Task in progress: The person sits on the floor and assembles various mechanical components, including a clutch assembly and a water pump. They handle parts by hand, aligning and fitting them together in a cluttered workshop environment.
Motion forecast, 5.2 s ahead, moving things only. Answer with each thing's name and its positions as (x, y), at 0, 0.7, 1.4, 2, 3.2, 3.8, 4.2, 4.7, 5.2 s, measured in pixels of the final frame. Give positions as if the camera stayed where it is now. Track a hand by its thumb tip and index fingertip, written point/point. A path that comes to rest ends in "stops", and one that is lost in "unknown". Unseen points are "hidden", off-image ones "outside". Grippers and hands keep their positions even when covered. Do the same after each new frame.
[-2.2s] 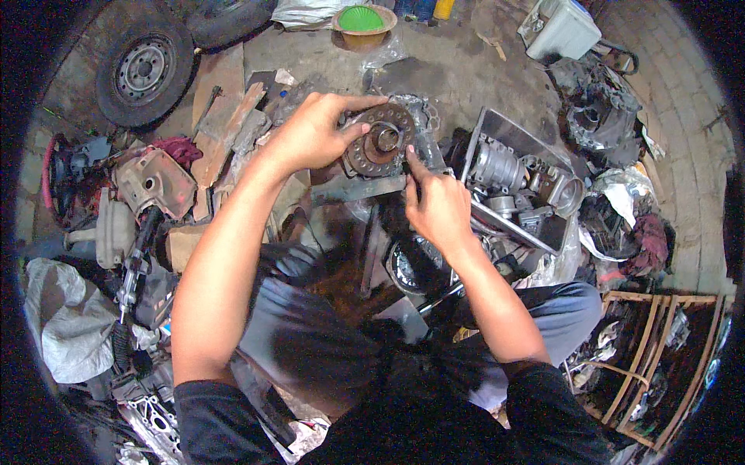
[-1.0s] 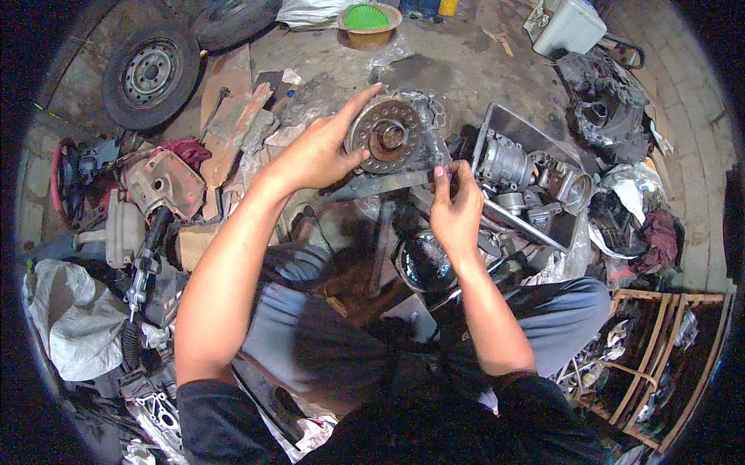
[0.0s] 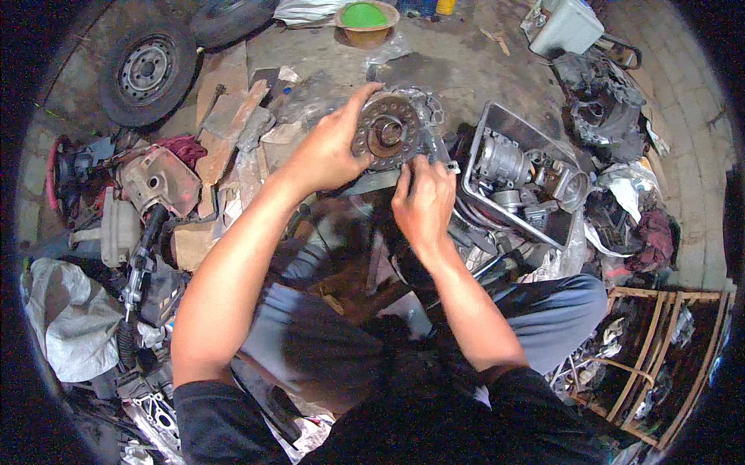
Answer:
thin metal pick tool: (410, 162) (404, 145) (388, 148) (401, 152) (393, 152) (378, 139) (389, 139) (390, 137) (392, 133)
left hand: (370, 151)/(377, 83) (372, 157)/(377, 85) (375, 156)/(377, 86) (375, 156)/(382, 85) (370, 159)/(377, 87) (358, 166)/(376, 87) (358, 164)/(378, 84) (363, 161)/(381, 84) (368, 160)/(383, 84)
right hand: (408, 169)/(411, 169) (407, 154)/(410, 160) (399, 162)/(402, 161) (411, 158)/(417, 157) (398, 161)/(404, 156) (383, 149)/(387, 147) (392, 153)/(397, 151) (399, 154)/(402, 147) (401, 150)/(404, 144)

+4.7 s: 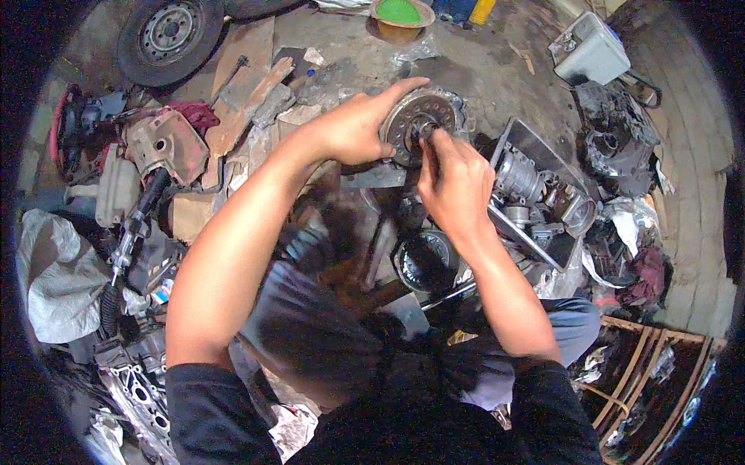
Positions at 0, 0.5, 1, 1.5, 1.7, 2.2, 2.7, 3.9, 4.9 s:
thin metal pick tool: (424, 135) (427, 131) (448, 138) (433, 145) (430, 156) (485, 148) (442, 143) (445, 141) (465, 138)
left hand: (392, 154)/(423, 81) (397, 155)/(425, 82) (399, 153)/(423, 83) (398, 152)/(422, 83) (399, 153)/(425, 83) (431, 117)/(422, 75) stops
right hand: (430, 153)/(434, 147) (432, 150)/(437, 145) (456, 151)/(462, 150) (444, 153)/(451, 156) (440, 165)/(444, 160) (474, 156)/(476, 157) (448, 155)/(447, 141) (446, 153)/(448, 144) (457, 146)/(459, 145)

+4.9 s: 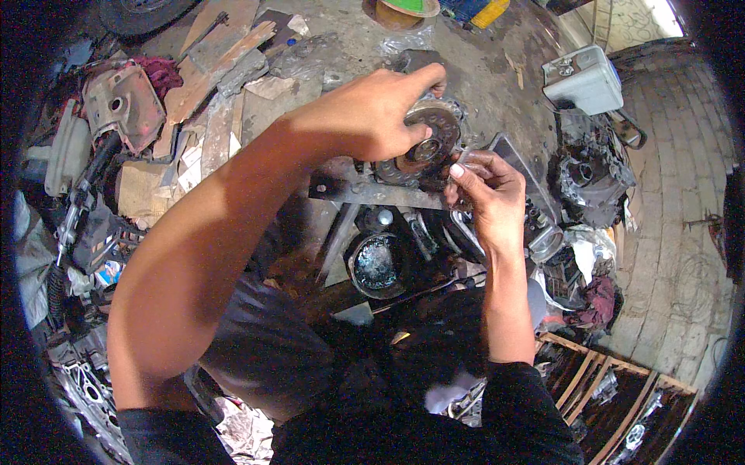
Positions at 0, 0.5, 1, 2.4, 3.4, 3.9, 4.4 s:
round rusty clutch assembly: (421, 144) (423, 144) (425, 144) (409, 141) stops
thin metal pick tool: (461, 159) (453, 161) (441, 155) (431, 145) (423, 147) (428, 146) (448, 155)
left hand: (428, 135)/(440, 88) (427, 135)/(438, 82) (429, 138)/(439, 90) (416, 137)/(429, 89) (410, 130)/(421, 85) (411, 131)/(419, 84) (419, 133)/(430, 85)
right hand: (451, 167)/(451, 164) (452, 167)/(455, 156) (440, 167)/(449, 154) (428, 160)/(438, 159) (427, 153)/(423, 148) (426, 147)/(428, 151) (445, 162)/(444, 153)

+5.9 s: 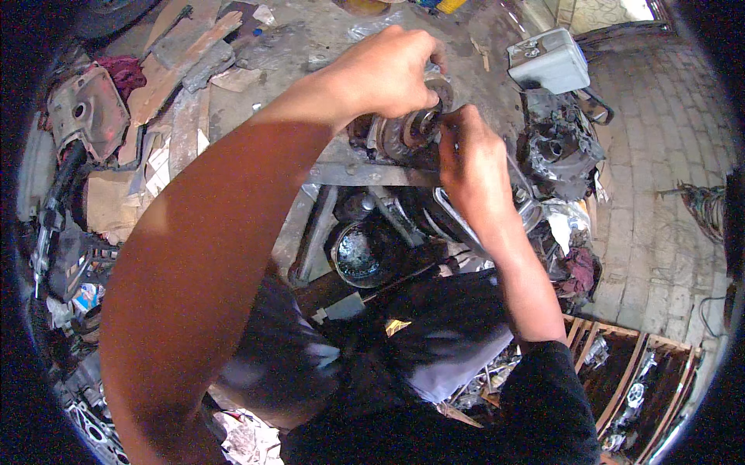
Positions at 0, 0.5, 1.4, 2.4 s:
thin metal pick tool: (441, 126) (439, 126) (435, 135) (418, 132)
left hand: (432, 100)/(433, 69) (426, 101)/(430, 69) (421, 102)/(428, 70) (404, 99)/(412, 72)
right hand: (449, 133)/(453, 126) (443, 131)/(450, 128) (438, 145)/(450, 136) (423, 147)/(429, 135)

